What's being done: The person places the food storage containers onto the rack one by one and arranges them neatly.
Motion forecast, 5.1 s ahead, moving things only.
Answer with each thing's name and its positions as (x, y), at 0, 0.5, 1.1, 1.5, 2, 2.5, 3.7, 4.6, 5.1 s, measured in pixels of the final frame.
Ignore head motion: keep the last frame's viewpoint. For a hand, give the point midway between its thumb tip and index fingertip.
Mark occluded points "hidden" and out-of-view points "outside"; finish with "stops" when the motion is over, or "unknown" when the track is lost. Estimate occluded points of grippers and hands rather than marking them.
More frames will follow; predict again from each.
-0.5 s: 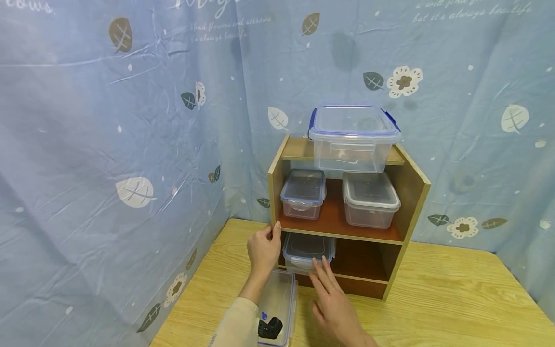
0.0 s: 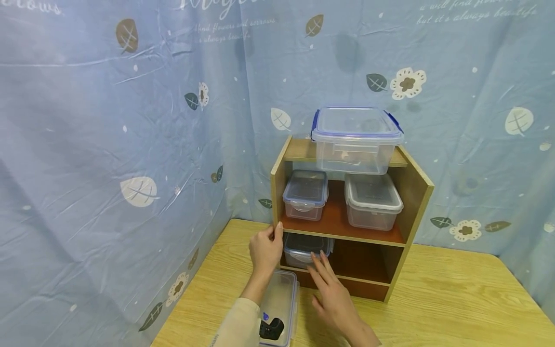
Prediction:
long clear container with blue sticker on lid: (277, 310) (277, 310) (277, 310) (277, 310) (277, 310) (277, 310) (273, 312) (285, 315) (293, 321)
right hand: (312, 284) (311, 276) (325, 270) (340, 274) (327, 287) (307, 300) (287, 317) (306, 329) (316, 333)

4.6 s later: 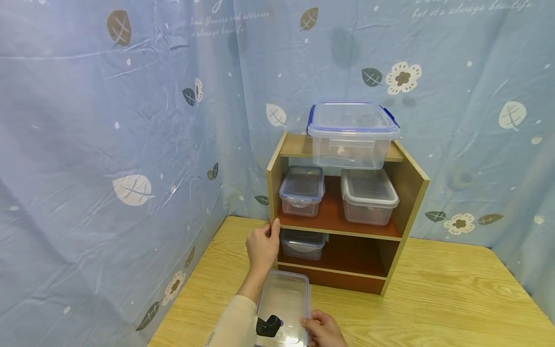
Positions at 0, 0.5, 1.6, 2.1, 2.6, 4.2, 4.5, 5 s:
long clear container with blue sticker on lid: (283, 311) (291, 317) (329, 305) (345, 300) (351, 292) (357, 268) stops
right hand: (304, 324) (314, 328) (355, 316) (371, 307) (379, 300) (390, 273) (344, 298) (345, 292)

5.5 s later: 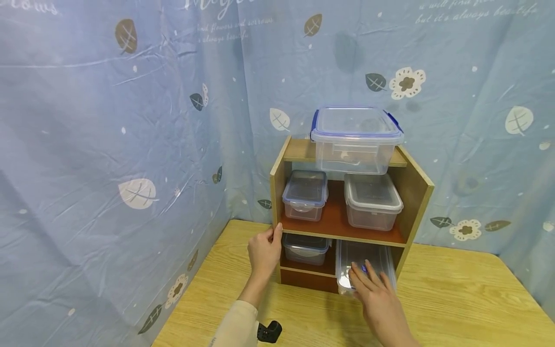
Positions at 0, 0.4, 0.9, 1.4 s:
right hand: (354, 285) (355, 274) (352, 264) (351, 257)

